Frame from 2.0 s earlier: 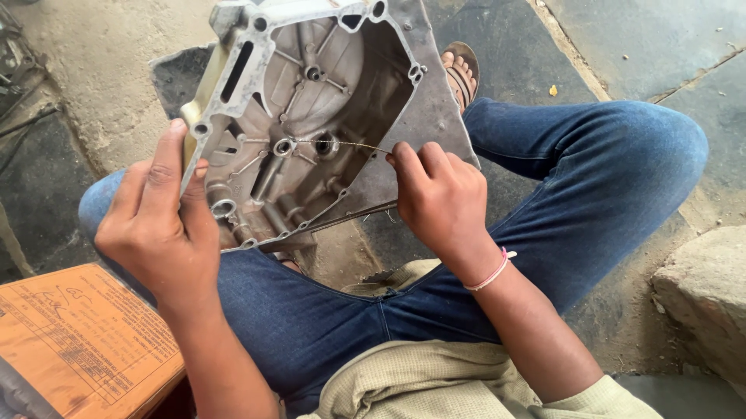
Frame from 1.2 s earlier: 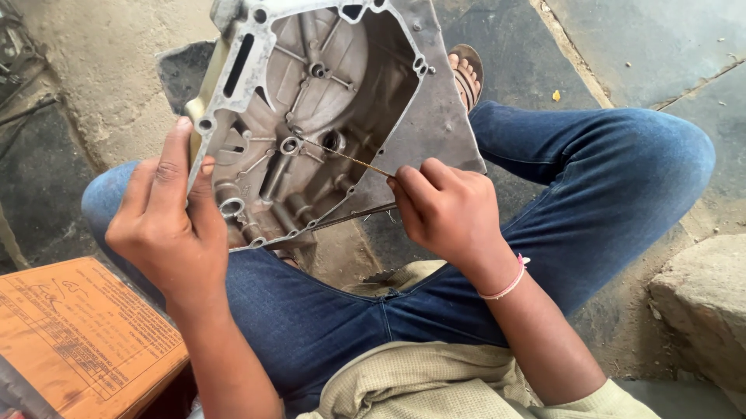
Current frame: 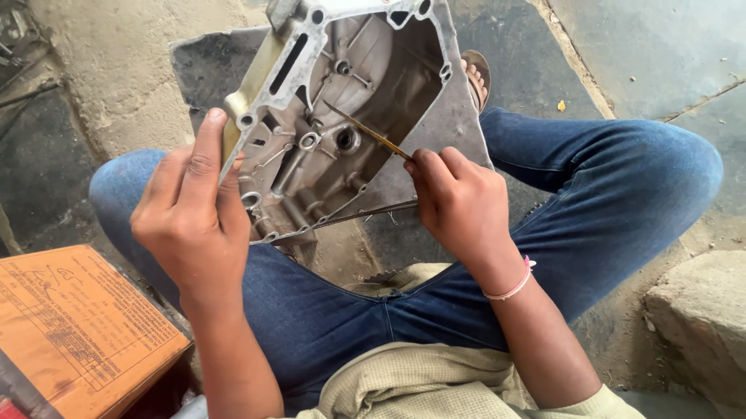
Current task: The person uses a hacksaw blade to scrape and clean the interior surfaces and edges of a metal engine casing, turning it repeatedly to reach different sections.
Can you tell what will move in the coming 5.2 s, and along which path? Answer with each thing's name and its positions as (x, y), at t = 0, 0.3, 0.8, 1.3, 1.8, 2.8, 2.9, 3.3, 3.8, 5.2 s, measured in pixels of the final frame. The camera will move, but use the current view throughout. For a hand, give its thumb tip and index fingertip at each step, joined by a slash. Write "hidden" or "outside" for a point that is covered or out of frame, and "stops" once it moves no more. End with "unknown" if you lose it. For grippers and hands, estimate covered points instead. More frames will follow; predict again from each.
silver metal engine casing: (326, 116) (325, 117) (327, 118) (327, 118) (327, 117) (323, 121) (320, 124) (322, 123) (314, 128) (313, 125)
yellow hacksaw blade: (375, 135) (381, 129) (391, 119) (381, 132) (371, 159) (373, 151) (374, 150) (373, 155) (371, 156) (362, 142)
left hand: (229, 152)/(212, 115) (227, 154)/(211, 115) (234, 153)/(214, 118) (231, 154)/(214, 118) (235, 150)/(213, 118) (227, 167)/(200, 142) (223, 178)/(196, 153) (223, 185)/(195, 163) (218, 201)/(186, 179) (230, 204)/(190, 182)
right hand: (408, 167)/(418, 164) (430, 171)/(419, 159) (425, 159)/(431, 153) (416, 169)/(420, 158) (409, 184)/(414, 179) (411, 180)/(418, 174) (412, 181)/(418, 176) (413, 183)/(418, 178) (410, 185)/(415, 179) (412, 164)/(411, 146)

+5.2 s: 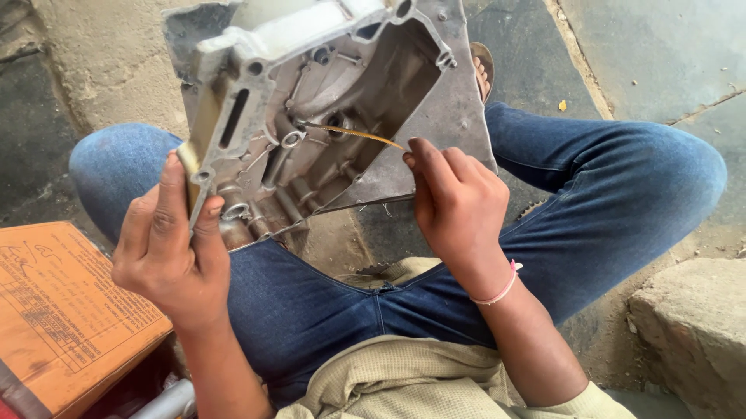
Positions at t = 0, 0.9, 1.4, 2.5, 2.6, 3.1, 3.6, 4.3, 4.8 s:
silver metal engine casing: (311, 114) (300, 113) (299, 112) (273, 114) stops
yellow hacksaw blade: (361, 135) (338, 152) (354, 140) (363, 96) (407, 93) hidden hidden (324, 152) (372, 99)
left hand: (219, 192)/(177, 166) (213, 193)/(168, 161) (215, 192)/(169, 162) (219, 186)/(163, 159) (220, 187)/(166, 157) (220, 187)/(163, 158) (218, 187)/(165, 158) (218, 188)/(165, 160) (216, 191)/(159, 161)
right hand: (411, 161)/(411, 143) (409, 206)/(378, 166) (408, 176)/(396, 154) (421, 156)/(400, 124) (442, 144)/(421, 115) (436, 152)/(417, 119) (423, 160)/(403, 125) (387, 205)/(346, 166) (413, 153)/(396, 117)

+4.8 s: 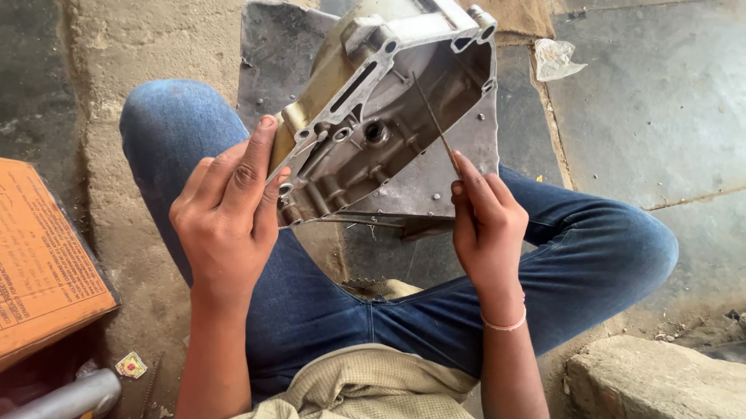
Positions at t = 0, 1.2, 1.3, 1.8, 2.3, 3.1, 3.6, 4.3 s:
silver metal engine casing: (371, 113) (324, 104) (331, 96) (346, 105) (394, 23) (428, 71) (393, 74) (388, 80)
yellow hacksaw blade: (439, 130) (459, 124) (475, 121) (571, 101) (730, 46) (644, 97) (633, 193) (418, 124)
left hand: (290, 164)/(269, 121) (245, 188)/(221, 175) (249, 189)/(223, 173) (247, 189)/(224, 185) (293, 128)/(265, 104) (351, 143)/(319, 93) (340, 126)/(278, 22) (341, 137)/(270, 43)
right hand: (457, 183)/(457, 150) (455, 185)/(456, 160) (476, 179)/(478, 162) (529, 130)/(514, 129) (613, 89)/(595, 80) (578, 120)/(562, 116) (560, 217)/(533, 213) (453, 192)/(434, 146)

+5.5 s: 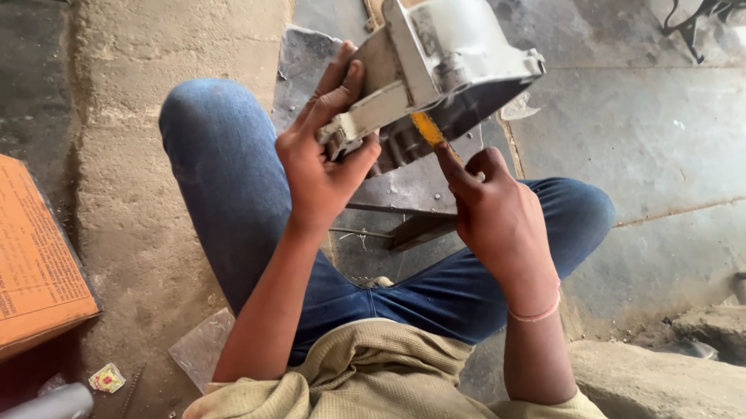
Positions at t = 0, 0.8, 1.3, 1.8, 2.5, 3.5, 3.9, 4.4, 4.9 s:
silver metal engine casing: (429, 81) (429, 100) (442, 80) (452, 95) (434, 95) (404, 86) (465, 1) (445, 8) (438, 17)
yellow hacksaw blade: (429, 130) (428, 142) (430, 141) (465, 144) (403, 179) (490, 164) (484, 95) (454, 94) (497, 92)
left hand: (371, 126)/(358, 76) (376, 141)/(361, 90) (382, 132)/(365, 79) (397, 146)/(384, 91) (383, 125)/(355, 69) (365, 122)/(330, 65) (391, 45)/outside (383, 48)/(359, 16) (381, 53)/(361, 20)
right hand: (469, 196)/(438, 148) (468, 200)/(439, 155) (464, 202)/(438, 153) (482, 190)/(480, 155) (427, 212)/(423, 179) (482, 205)/(496, 181) (503, 167)/(504, 130) (524, 160)/(514, 125) (524, 157)/(528, 126)

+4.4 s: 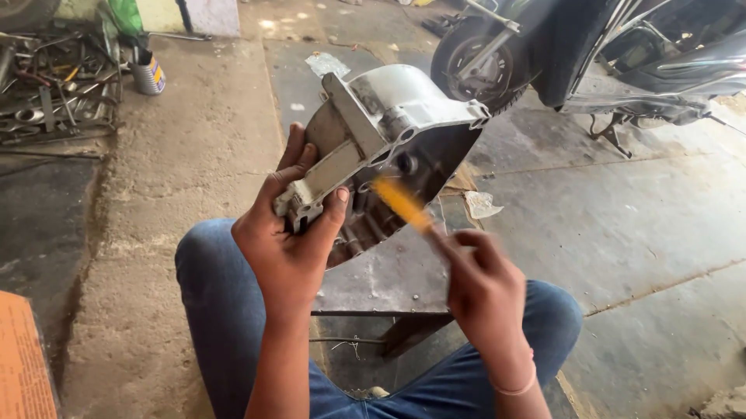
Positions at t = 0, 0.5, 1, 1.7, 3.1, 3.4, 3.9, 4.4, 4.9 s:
silver metal engine casing: (382, 157) (378, 163) (365, 153) (366, 156) (382, 164) (389, 174) (403, 164) (373, 156) (388, 155)
yellow hacksaw blade: (404, 206) (437, 202) (464, 241) (474, 232) (444, 233) (445, 245) (445, 258) (451, 229) (451, 233)
left hand: (340, 187)/(320, 167) (339, 189)/(322, 168) (323, 184)/(302, 169) (320, 177)/(303, 168) (330, 181)/(303, 153) (327, 181)/(304, 138) (346, 121)/(331, 73) (307, 95)/(301, 85) (333, 115)/(316, 84)
right hand: (470, 253)/(454, 227) (469, 250)/(464, 227) (450, 270)/(453, 256) (455, 261)/(456, 248) (435, 263)/(432, 249) stops

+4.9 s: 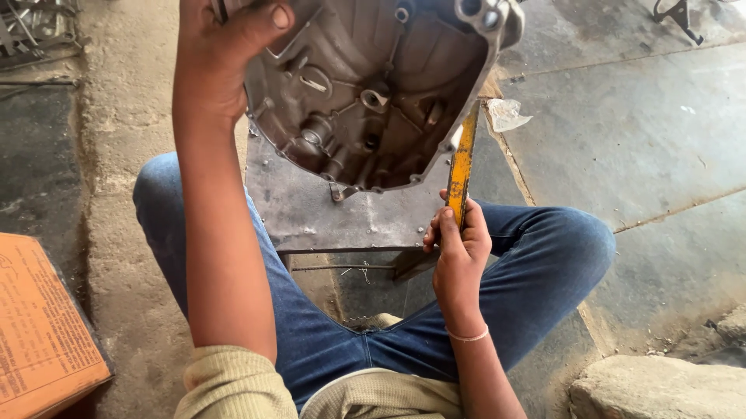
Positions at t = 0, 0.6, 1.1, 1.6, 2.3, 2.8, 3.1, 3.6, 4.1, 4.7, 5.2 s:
silver metal engine casing: (367, 76) (359, 90) (325, 91) (335, 94) (333, 97) (323, 104) (312, 106) (313, 98) (273, 104) (296, 101) (321, 99)
yellow hacksaw blade: (460, 172) (450, 181) (451, 178) (453, 178) (458, 181) (452, 181) (455, 178) (452, 201) (445, 202) (449, 198) (453, 195)
left hand: (281, 21)/outside (277, 95)/(250, 69) (238, 100)/(203, 102) (257, 98)/(229, 88) (256, 97)/(226, 98) (252, 89)/(230, 100) (239, 80)/(217, 100) (220, 80)/(200, 99) (174, 98)/(168, 93) (208, 95)/(194, 79) (225, 91)/(207, 76)
right hand: (446, 209)/(441, 195) (437, 207)/(433, 196) (437, 208)/(433, 198) (439, 205)/(435, 195) (444, 208)/(440, 199) (440, 208)/(436, 200) (442, 205)/(437, 197) (426, 215)/(431, 220) (412, 213)/(403, 211) (431, 200)/(412, 211) (430, 201)/(421, 212)

